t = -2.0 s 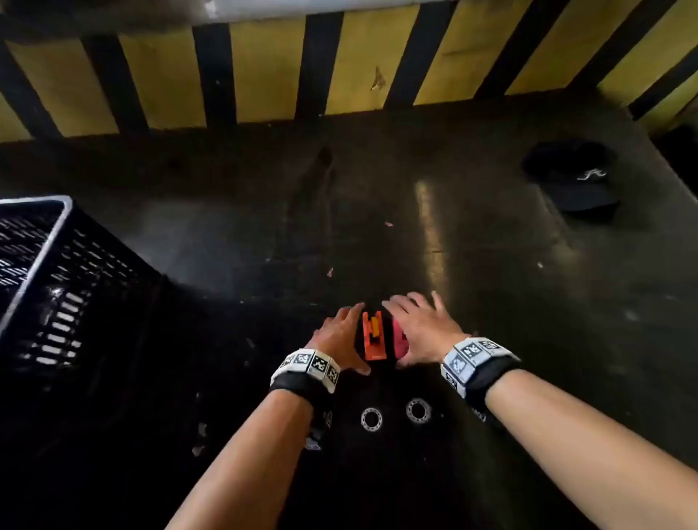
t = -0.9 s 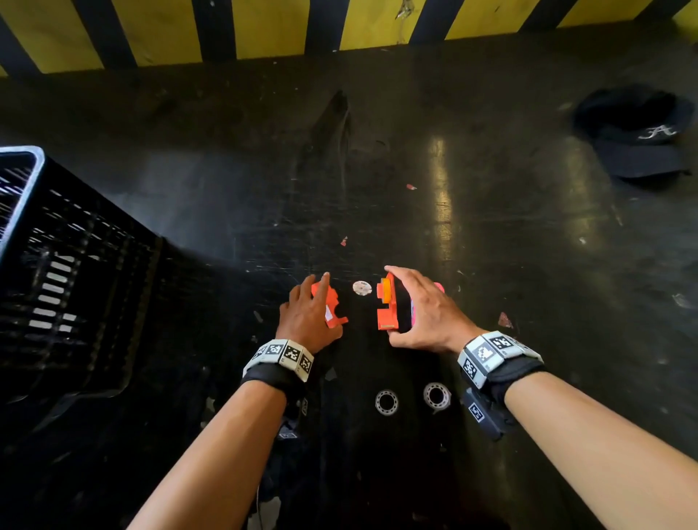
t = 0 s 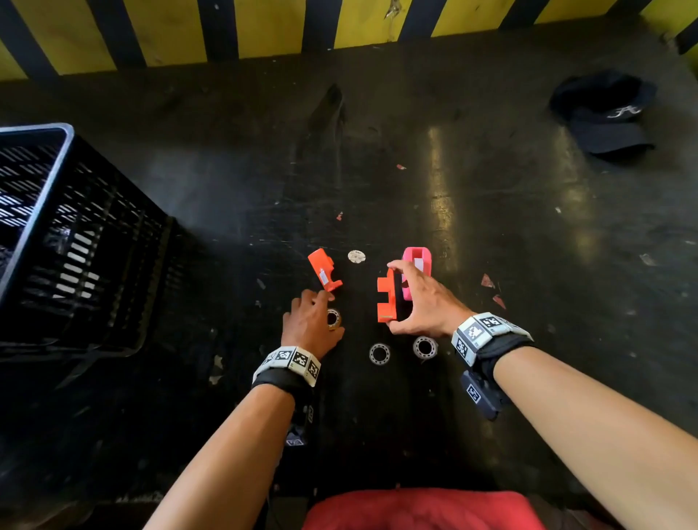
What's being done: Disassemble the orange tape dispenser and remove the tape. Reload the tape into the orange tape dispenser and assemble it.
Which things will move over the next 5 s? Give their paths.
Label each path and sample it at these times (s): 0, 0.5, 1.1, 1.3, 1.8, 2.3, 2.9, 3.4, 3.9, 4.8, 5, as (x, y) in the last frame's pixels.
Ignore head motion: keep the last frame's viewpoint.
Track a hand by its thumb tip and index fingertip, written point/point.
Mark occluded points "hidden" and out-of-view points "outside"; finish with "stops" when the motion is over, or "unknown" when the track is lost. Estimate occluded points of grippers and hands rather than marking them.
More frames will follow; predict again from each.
orange tape dispenser body: (387, 297) (415, 310) (386, 301) (384, 299) (372, 254) (379, 247) (390, 240) (387, 249) (377, 249) (393, 253) (396, 250)
orange tape dispenser side cover: (324, 269) (324, 269) (324, 269) (324, 269) (326, 271) (338, 276) (373, 254) (377, 258) (371, 259) (383, 268) (384, 258)
white tape roll: (380, 353) (376, 334) (381, 275) (381, 277) (374, 251) (381, 250) (388, 238) (386, 246) (378, 244) (391, 240) (391, 245)
left hand: (341, 328)/(331, 299) (385, 340)/(372, 328) (380, 287)/(379, 263) (375, 290)/(371, 257) (339, 289)/(319, 242) (353, 292)/(323, 250) (379, 278)/(370, 230) (386, 287)/(381, 235) (376, 265)/(370, 229) (388, 249)/(389, 249) (389, 267)/(392, 266)
right hand: (390, 327)/(391, 266) (408, 333)/(411, 273) (386, 320)/(384, 257) (385, 318)/(380, 265) (377, 290)/(374, 244) (384, 286)/(383, 243) (394, 275)/(386, 231) (389, 284)/(384, 238) (383, 283)/(379, 233) (393, 280)/(395, 233) (393, 281)/(397, 238)

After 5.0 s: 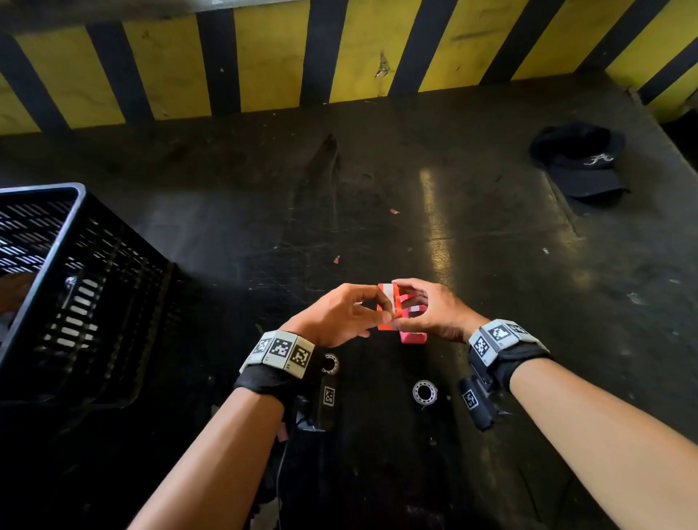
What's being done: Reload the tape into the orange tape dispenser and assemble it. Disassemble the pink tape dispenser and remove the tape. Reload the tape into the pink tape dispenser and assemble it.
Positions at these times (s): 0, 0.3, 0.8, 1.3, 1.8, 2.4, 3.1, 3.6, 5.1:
orange tape dispenser side cover: (381, 305) (379, 301) (375, 303) (372, 307) (368, 316) hidden hidden (369, 305) (369, 305)
white tape roll: (387, 294) (387, 293) (381, 295) (379, 296) (373, 304) stops
white tape roll: (424, 392) (424, 392) (424, 392) (424, 392) (424, 392) (424, 392) (424, 392) (424, 392) (418, 345)
white tape roll: hidden hidden hidden hidden (414, 309) (405, 305) (394, 308) (396, 326) (382, 382)
left hand: (386, 317)/(389, 315) (385, 332)/(390, 322) (384, 332)/(380, 279) (377, 338)/(379, 274) (372, 344)/(376, 286) (405, 321)/(404, 294) (394, 318)/(396, 298) (397, 340)/(398, 319) (422, 361)/(417, 336)
right hand: (390, 328)/(393, 284) (392, 325)/(390, 281) (392, 334)/(387, 283) (402, 332)/(387, 277) (421, 346)/(419, 286) (408, 337)/(409, 282) (410, 310)/(408, 305) (407, 329)/(407, 327) (421, 348)/(420, 350)

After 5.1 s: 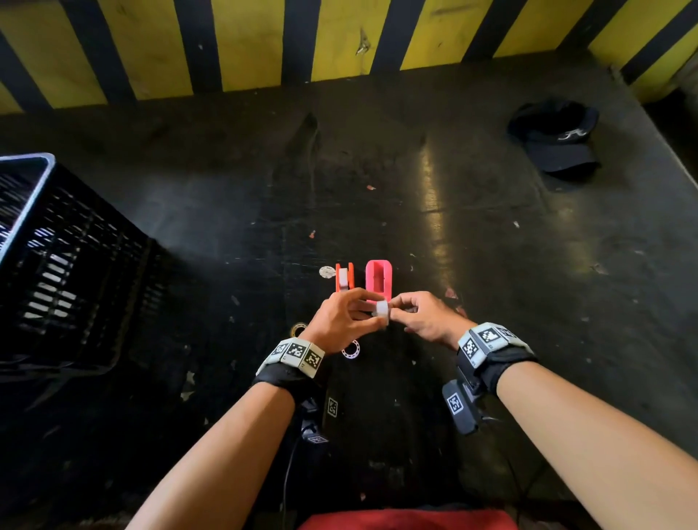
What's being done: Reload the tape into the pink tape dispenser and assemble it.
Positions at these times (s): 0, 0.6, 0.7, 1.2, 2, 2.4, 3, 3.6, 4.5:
white tape roll: (382, 310) (375, 308) (369, 305) (370, 278) (375, 268) (372, 263) (371, 269) (367, 268) (384, 265)
left hand: (384, 324)/(381, 302) (376, 323)/(376, 298) (370, 319)/(370, 294) (370, 289)/(368, 271) (369, 270)/(365, 244) (372, 277)/(367, 248) (363, 268)/(366, 267) (359, 303)/(363, 301) (342, 301)/(354, 304)
right hand: (384, 313)/(383, 316) (393, 307)/(392, 303) (391, 309)/(394, 286) (377, 316)/(380, 259) (376, 306)/(377, 254) (373, 306)/(373, 254) (372, 308)/(372, 256) (365, 308)/(366, 259) (388, 306)/(382, 252)

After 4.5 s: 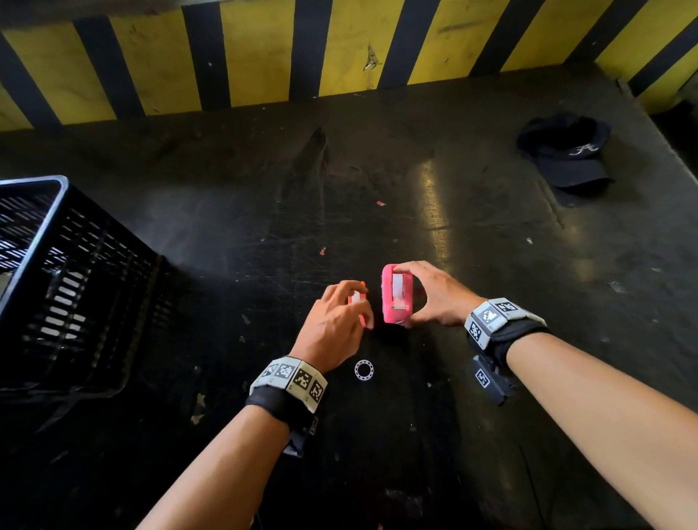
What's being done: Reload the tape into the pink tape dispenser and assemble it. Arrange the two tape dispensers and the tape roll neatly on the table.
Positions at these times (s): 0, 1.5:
white tape roll: (363, 369) (322, 311)
left hand: (357, 325)/(369, 328) (295, 316)/(293, 293)
right hand: (403, 328)/(396, 272) (323, 318)/(317, 299)

